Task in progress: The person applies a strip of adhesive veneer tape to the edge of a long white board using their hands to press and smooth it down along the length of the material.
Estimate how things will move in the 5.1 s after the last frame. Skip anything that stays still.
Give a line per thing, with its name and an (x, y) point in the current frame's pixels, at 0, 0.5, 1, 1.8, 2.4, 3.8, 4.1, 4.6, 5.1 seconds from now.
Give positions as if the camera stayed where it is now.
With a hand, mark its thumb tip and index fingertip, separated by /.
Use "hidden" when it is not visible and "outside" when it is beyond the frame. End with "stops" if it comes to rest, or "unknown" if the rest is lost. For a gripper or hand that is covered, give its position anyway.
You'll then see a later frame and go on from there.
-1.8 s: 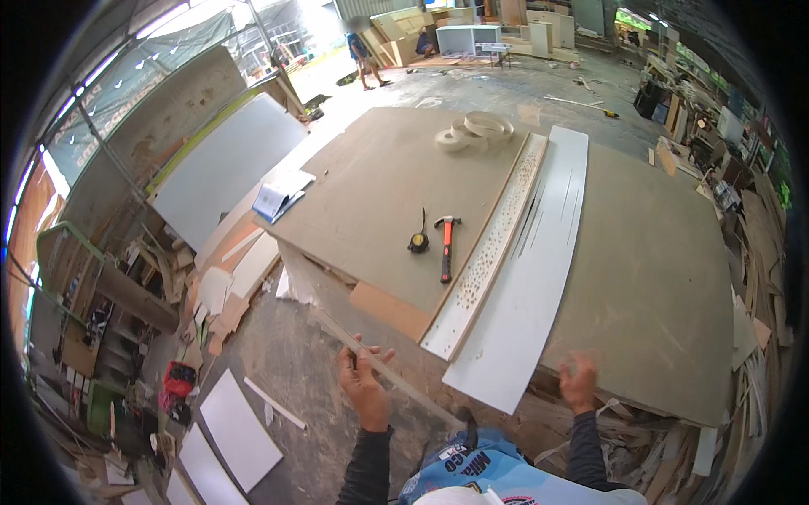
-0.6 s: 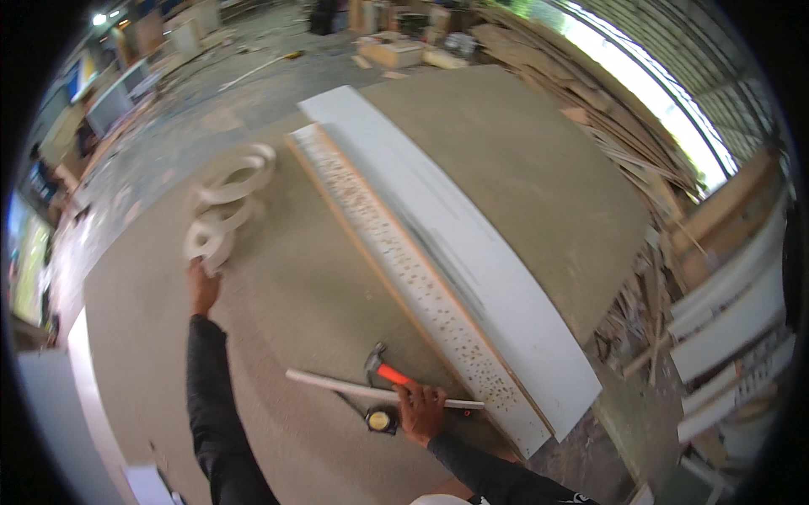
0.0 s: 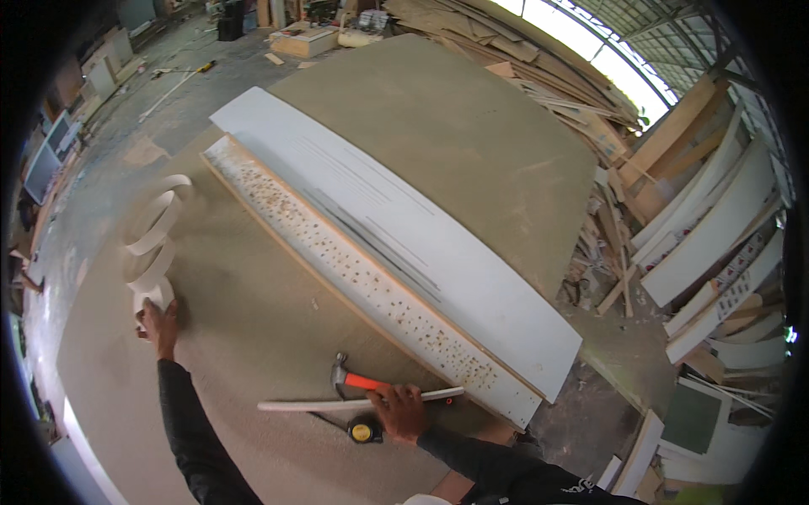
thin wooden stick with white face: (360, 404) (405, 390) hidden (596, 437) (672, 333) (633, 358) (691, 336) (653, 426) (618, 273)
roll of cream veneer edge tape: (153, 280) hidden hidden outside (608, 454) (583, 438) (625, 435) (657, 407) (626, 402)
right hand: (382, 408)/(375, 392) (377, 394)/(375, 381) outside (614, 433)/(616, 427) (672, 359)/(678, 347) (650, 366)/(649, 362) (687, 349)/(687, 341) (670, 390)/(673, 386) (616, 316)/(613, 303)

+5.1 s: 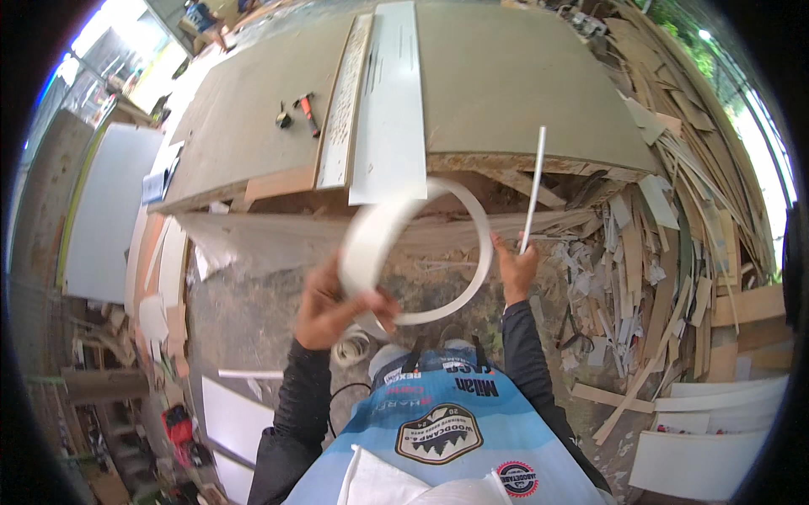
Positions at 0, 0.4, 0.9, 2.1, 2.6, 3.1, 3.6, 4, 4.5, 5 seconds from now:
thin wooden stick with white face: (535, 192) (443, 239) (198, 298) (280, 464) (206, 253) (285, 480) (133, 443) (174, 300) (243, 396) (261, 422)
roll of cream veneer edge tape: (369, 246) (232, 324) (247, 429) (303, 455) (283, 487) (241, 443) (266, 451) (221, 419) (182, 440) (310, 425)
left hand: (377, 299)/(375, 257) (170, 360)/(157, 288) (200, 334)/(194, 323) (296, 438)/(267, 457) (224, 424)/(213, 413) (185, 442)/(179, 428) outside/(370, 496) (238, 399)/(245, 394) (137, 400)/(140, 410) (167, 421)/(163, 400)
right hand: (499, 237)/(519, 237) (440, 286)/(440, 281) (269, 386)/(271, 349) (224, 429)/(175, 414) (258, 309)/(262, 301) (309, 461)/(285, 439) (178, 399)/(153, 402) (170, 361)/(148, 360) (284, 457)/(259, 429) (291, 383)/(273, 378)

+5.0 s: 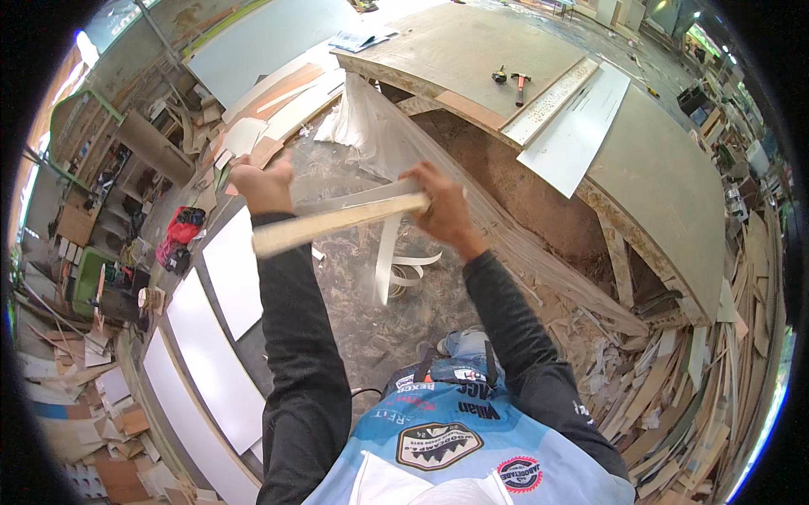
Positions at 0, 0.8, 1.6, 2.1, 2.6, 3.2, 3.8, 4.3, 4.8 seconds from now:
thin wooden stick with white face: (354, 212) (404, 184) (320, 109) (289, 180) (387, 89) (482, 193) (637, 237) (702, 274) (682, 215)
roll of cream veneer edge tape: (387, 252) (320, 139) (295, 256) (365, 232) (326, 140) (313, 156) (406, 291) (438, 331) (547, 266)
left hand: (264, 144)/(277, 132) (261, 119)/(277, 121) (308, 209)/(267, 213) (375, 323)/(374, 310) (287, 187)/(282, 180) (205, 226)/(215, 252) (165, 346)/(171, 331) (211, 346)/(220, 341) (315, 315)/(308, 296)
right hand: (415, 206)/(413, 185) (388, 188)/(388, 157) (299, 143)/(303, 155) (337, 179)/(300, 167) (391, 123)/(394, 97) (470, 181)/(436, 165) (621, 212)/(608, 192) (697, 254)/(687, 241) (652, 200)/(649, 193)

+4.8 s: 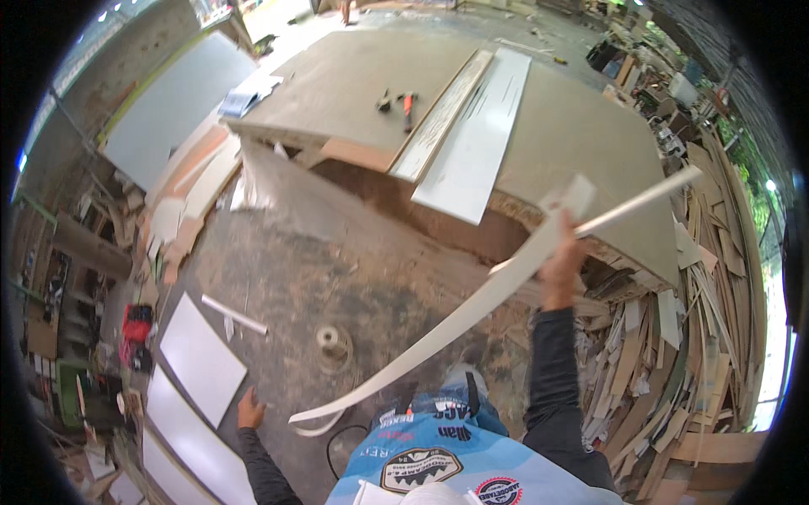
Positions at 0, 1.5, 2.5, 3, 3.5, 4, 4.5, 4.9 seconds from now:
thin wooden stick with white face: (604, 220) (488, 119) (459, 123) (435, 82) (441, 118) (446, 132) stops
roll of cream veneer edge tape: (455, 323) (454, 159) (438, 181) (439, 152) (433, 161) (443, 156) (446, 149) (452, 140)
left hand: (264, 405)/(252, 387) (417, 212)/(414, 216) (461, 136)/(454, 135) (435, 92)/(429, 87) (430, 136)/(431, 123) (439, 149)/(439, 136) stops
right hand: (563, 215)/(559, 205) (465, 137)/(466, 134) (447, 148)/(452, 153) (443, 139)/(441, 145) (443, 149)/(451, 145) (451, 143)/(457, 139) (453, 139)/(457, 137) (452, 138)/(463, 133)

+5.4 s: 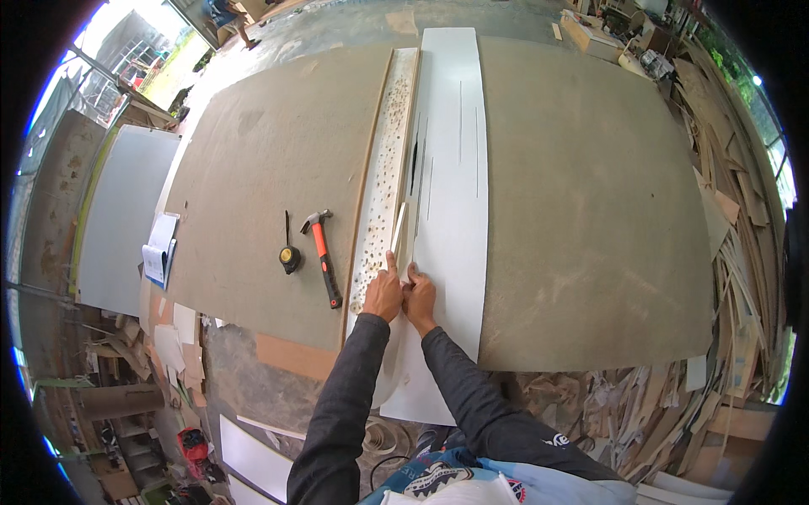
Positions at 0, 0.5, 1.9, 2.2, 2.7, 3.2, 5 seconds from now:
thin wooden stick with white face: (396, 242) (399, 230) (394, 222) (395, 221) (395, 217) (394, 219) (387, 215)
roll of cream veneer edge tape: (404, 259) (408, 252) (399, 266) (401, 257) (402, 249) (399, 252) (396, 235)
left hand: (398, 286)/(385, 252) (402, 268)/(388, 238) (392, 263)/(383, 230) (394, 263)/(383, 230) (388, 259)/(379, 227) (388, 259)/(381, 228) (384, 254)/(376, 223)
right hand: (403, 281)/(411, 266) (408, 261)/(409, 257) (398, 288)/(400, 280) (401, 267)/(401, 268) (394, 280)/(406, 259) (397, 282)/(397, 272) (394, 285)/(398, 269)

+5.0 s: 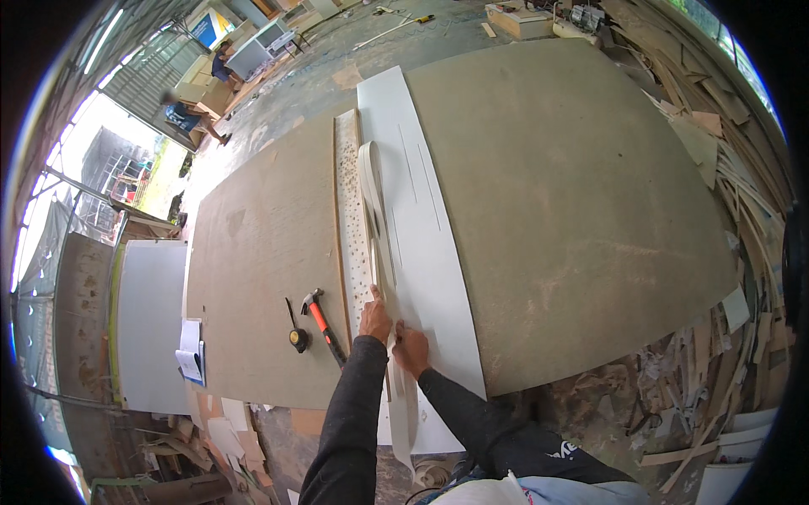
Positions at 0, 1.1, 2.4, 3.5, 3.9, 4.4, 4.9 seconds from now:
right hand: (400, 336)/(400, 320) (400, 333)/(399, 320) (397, 316)/(399, 309) (399, 330)/(400, 323) (399, 319)/(400, 308) (393, 324)/(395, 314) (401, 359)/(403, 337)

